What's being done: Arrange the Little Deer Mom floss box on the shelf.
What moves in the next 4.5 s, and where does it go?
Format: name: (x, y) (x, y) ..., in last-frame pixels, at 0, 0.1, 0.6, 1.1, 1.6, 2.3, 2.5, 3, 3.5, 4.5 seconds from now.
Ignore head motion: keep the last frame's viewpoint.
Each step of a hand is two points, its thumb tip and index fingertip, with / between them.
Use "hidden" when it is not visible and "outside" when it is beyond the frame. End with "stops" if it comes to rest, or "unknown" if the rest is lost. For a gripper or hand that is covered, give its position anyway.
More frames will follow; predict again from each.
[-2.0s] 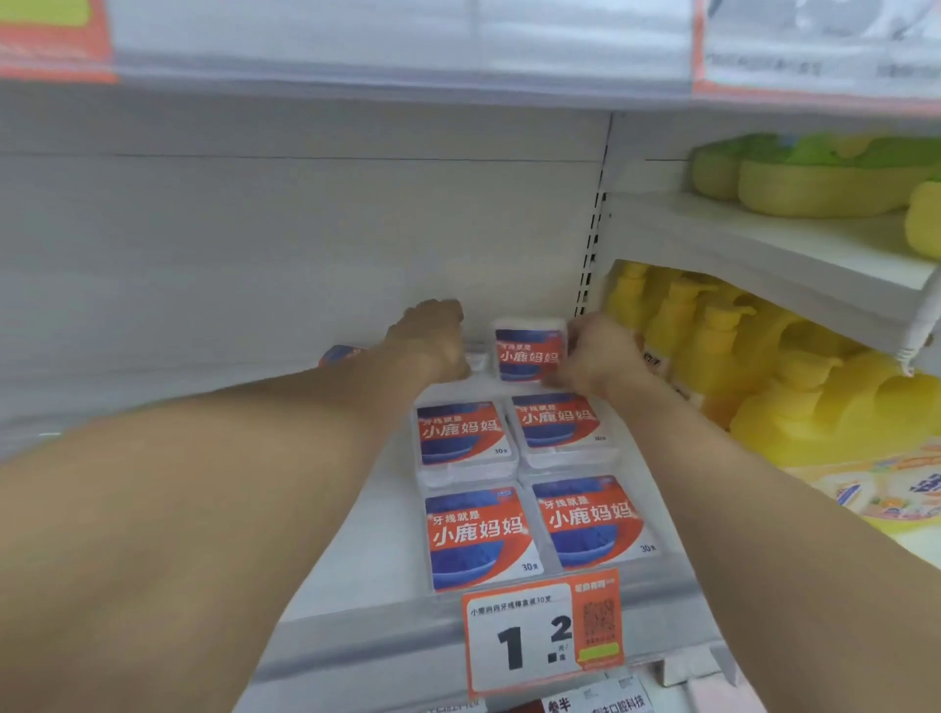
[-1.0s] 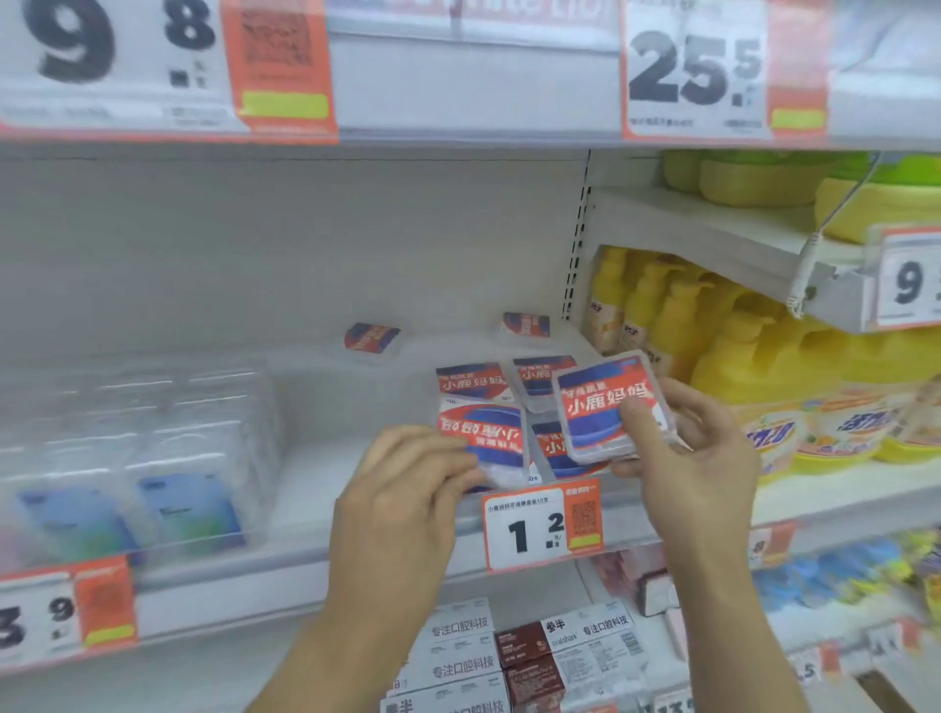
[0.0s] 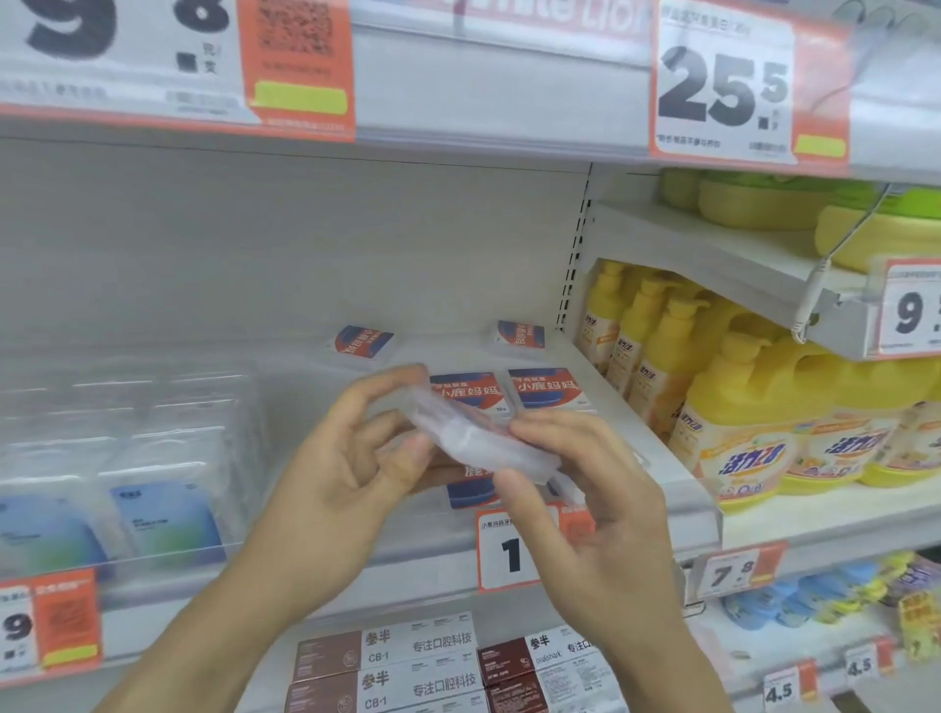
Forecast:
red and blue floss box: (478, 434) (481, 423) (484, 455) (494, 462) (494, 452) (497, 452) (498, 450) (490, 458) stops
red and blue floss box: (566, 482) (564, 485) (575, 448) (587, 445) (580, 440) (584, 442) (581, 441) (585, 449) stops
left hand: (434, 442)/(436, 379) (443, 436)/(424, 379) (441, 433)/(445, 411) (522, 501)/(483, 407) (515, 493)/(482, 393) (525, 500)/(496, 390) (501, 453)/(481, 393) (472, 362)/(441, 339) (496, 389)/(477, 359) (494, 371)/(472, 342)
right hand: (504, 464)/(510, 421) (498, 456)/(516, 419) (562, 460)/(574, 424) (555, 498)/(593, 414) (577, 465)/(569, 410) (575, 462)/(575, 412) (577, 435)/(582, 399) (564, 363)/(556, 351) (568, 389)/(556, 374) (574, 374)/(580, 357)

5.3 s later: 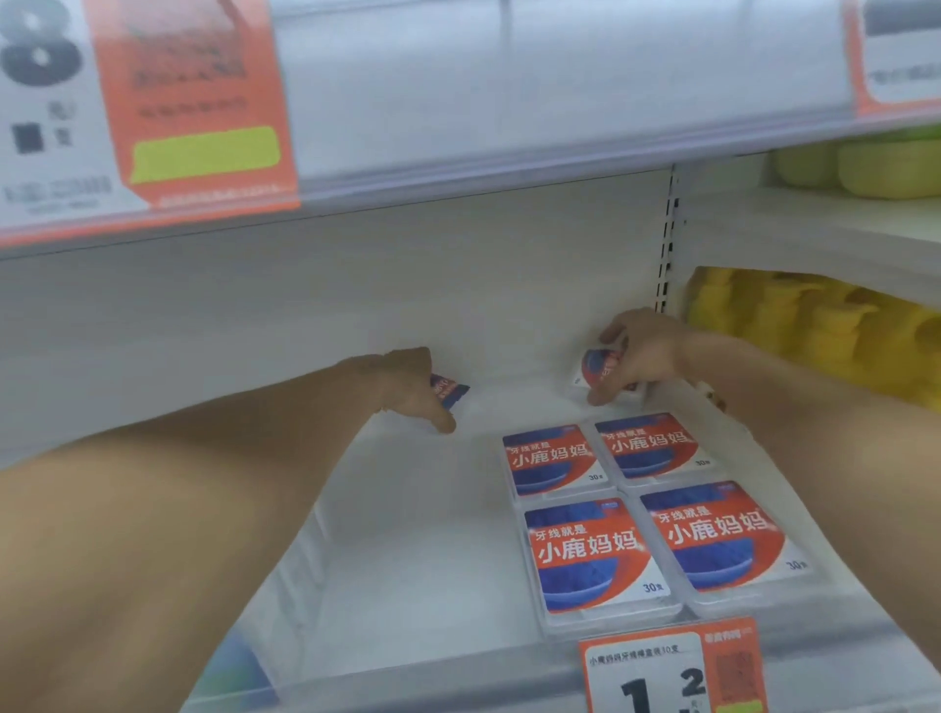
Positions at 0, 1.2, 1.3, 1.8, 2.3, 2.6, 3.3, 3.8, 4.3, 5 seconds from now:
red and blue floss box: (444, 391) (522, 459) (551, 484) (618, 546) (591, 539) (599, 545) (596, 543) (597, 542) (603, 538) (613, 560)
red and blue floss box: (607, 370) (787, 436) (785, 435) (782, 467) (736, 502) (733, 521) (724, 515) (728, 514) (717, 510) (742, 526)
left hand: (455, 429)/(426, 379) (504, 378)/(511, 369) (541, 388)/(545, 374) (640, 464)/(608, 430) (616, 603)/(590, 490) (637, 618)/(592, 486) (630, 601)/(586, 486) (526, 461)/(485, 428) (592, 497)/(572, 474) (654, 634)/(519, 473)
right hand: (585, 399)/(603, 342) (790, 390)/(823, 336) (786, 384)/(841, 360) (780, 418)/(798, 412) (716, 520)/(747, 458) (713, 621)/(731, 467) (703, 610)/(710, 460) (768, 443)/(775, 394) (693, 452)/(684, 443) (758, 543)/(750, 428)

